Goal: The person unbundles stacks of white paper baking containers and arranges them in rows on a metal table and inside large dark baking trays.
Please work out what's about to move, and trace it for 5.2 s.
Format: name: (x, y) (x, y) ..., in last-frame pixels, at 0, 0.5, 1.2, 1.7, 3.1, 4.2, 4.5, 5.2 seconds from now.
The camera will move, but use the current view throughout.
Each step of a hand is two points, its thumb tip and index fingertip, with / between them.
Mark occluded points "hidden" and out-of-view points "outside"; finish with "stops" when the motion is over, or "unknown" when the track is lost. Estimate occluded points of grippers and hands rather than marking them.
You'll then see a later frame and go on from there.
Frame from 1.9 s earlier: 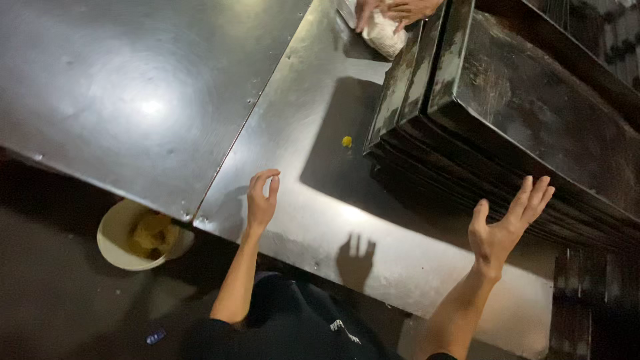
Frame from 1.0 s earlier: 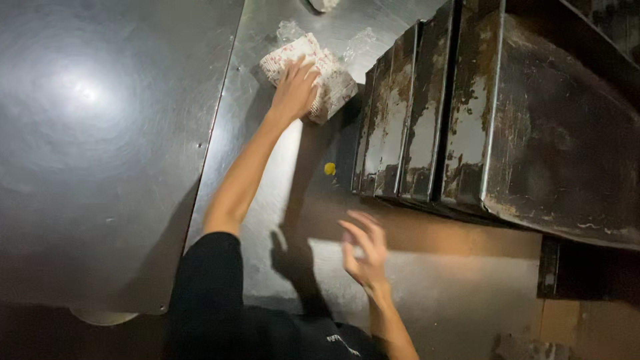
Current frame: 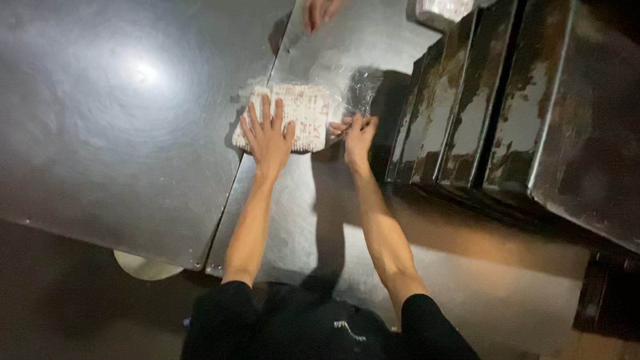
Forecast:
red-printed stack of paper liners: (314, 118) (318, 129) (301, 197) (335, 358) outside outside outside outside
red-printed stack of paper liners: hidden hidden hidden hidden hidden (305, 234) (275, 206) (275, 206)
red-printed stack of paper liners: (286, 115) (286, 122) (164, 6) stops
clear plastic wrapper: (350, 92) (321, 71) (341, 69) (341, 69) hidden hidden hidden hidden
left hand: (291, 124)/(278, 100) (331, 149)/(310, 112) (296, 194)/(281, 169) (294, 308)/(288, 283) outside/(245, 342) (333, 333)/(337, 301) (424, 355)/(416, 317) outside
right hand: (358, 116)/(359, 119) (339, 78)/(341, 77) (315, 169)/(327, 149) (309, 315)/(332, 286) outside outside outside/(423, 337) outside

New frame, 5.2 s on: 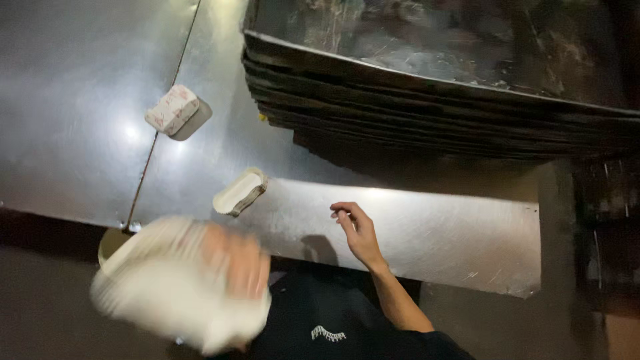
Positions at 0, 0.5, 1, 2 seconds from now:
red-printed stack of paper liners: (180, 288) (225, 125) outside outside
left hand: (295, 216)/(293, 199) (242, 114)/(251, 98) outside outside
right hand: (339, 215)/(331, 209) (323, 180)/(318, 176) outside outside

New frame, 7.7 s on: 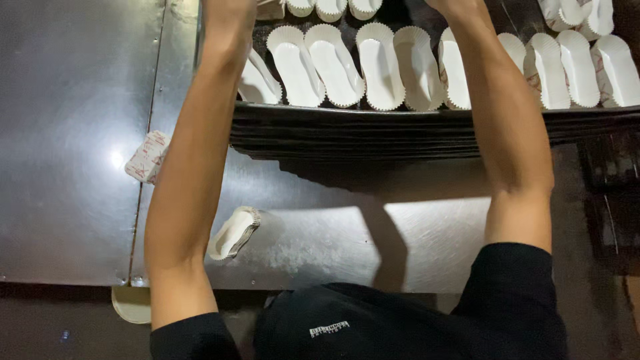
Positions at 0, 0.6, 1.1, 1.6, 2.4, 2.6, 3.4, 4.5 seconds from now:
red-printed stack of paper liners: (268, 8) outside (311, 2) (325, 6) (135, 63) (164, 83) (288, 164) (356, 58)
left hand: outside outside outside outside (102, 50)/(150, 27) (164, 103)/(186, 66) (284, 162)/(297, 152) (357, 27)/(355, 19)

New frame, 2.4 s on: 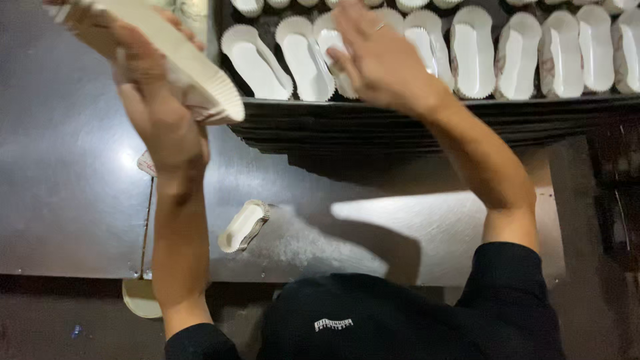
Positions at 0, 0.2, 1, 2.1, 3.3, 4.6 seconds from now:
red-printed stack of paper liners: (160, 58) (185, 79) (297, 163) (363, 58) (417, 44) hidden
white oblong paper liner: hidden hidden (356, 143) hidden (369, 37) (369, 37)
white oblong paper liner: hidden hidden hidden hidden (446, 44) (388, 33)
left hand: (133, 45)/(173, 25) (186, 97)/(205, 64) (293, 161)/(305, 152) (365, 28)/(362, 21) (429, 9)/(416, 5) (383, 71)/(372, 34)
right hand: (330, 59)/(332, 19) (343, 94)/(334, 65) (375, 171)/(372, 169) (371, 65)/(366, 65) (444, 42)/(444, 49) unknown

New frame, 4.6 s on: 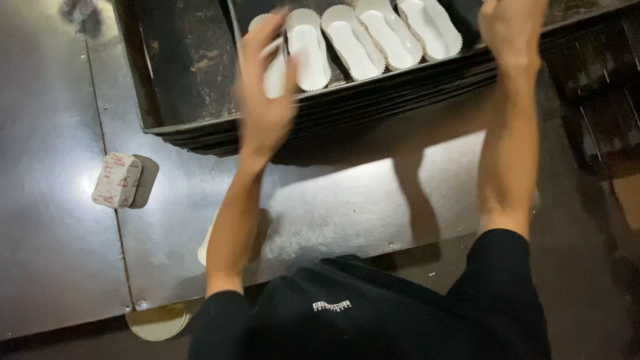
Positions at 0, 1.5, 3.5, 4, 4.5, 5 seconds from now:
red-printed stack of paper liners: (206, 246) (350, 64) outside outside outside outside
left hand: (294, 71)/(273, 31) (376, 97)/(356, 46) outside outside outside outside

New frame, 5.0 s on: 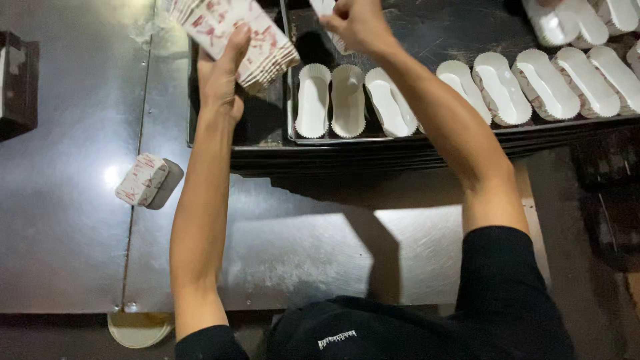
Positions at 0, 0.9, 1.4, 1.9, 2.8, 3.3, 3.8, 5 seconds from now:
red-printed stack of paper liners: (238, 38) (268, 33) (275, 43) (265, 38) (276, 33) (289, 34) (200, 77) outside
white oblong paper liner: (330, 22) hidden hidden (294, 32) (294, 32) (294, 32) (294, 32) hidden
white oblong paper liner: hidden hidden hidden (338, 40) (326, 37) (326, 37) (326, 37) hidden
left hand: (248, 37)/(226, 20) (266, 29)/(259, 15) (270, 49)/(292, 26) (256, 41)/(274, 15) (267, 27)/(283, 12) (285, 31)/(304, 15) (221, 113)/(243, 70) outside/(307, 359)
right hand: (323, 19)/(331, 22) (304, 21)/(306, 25) (299, 26)/(302, 31) (319, 7)/(318, 11) (355, 18)/(365, 14) (361, 9)/(363, 13) unknown

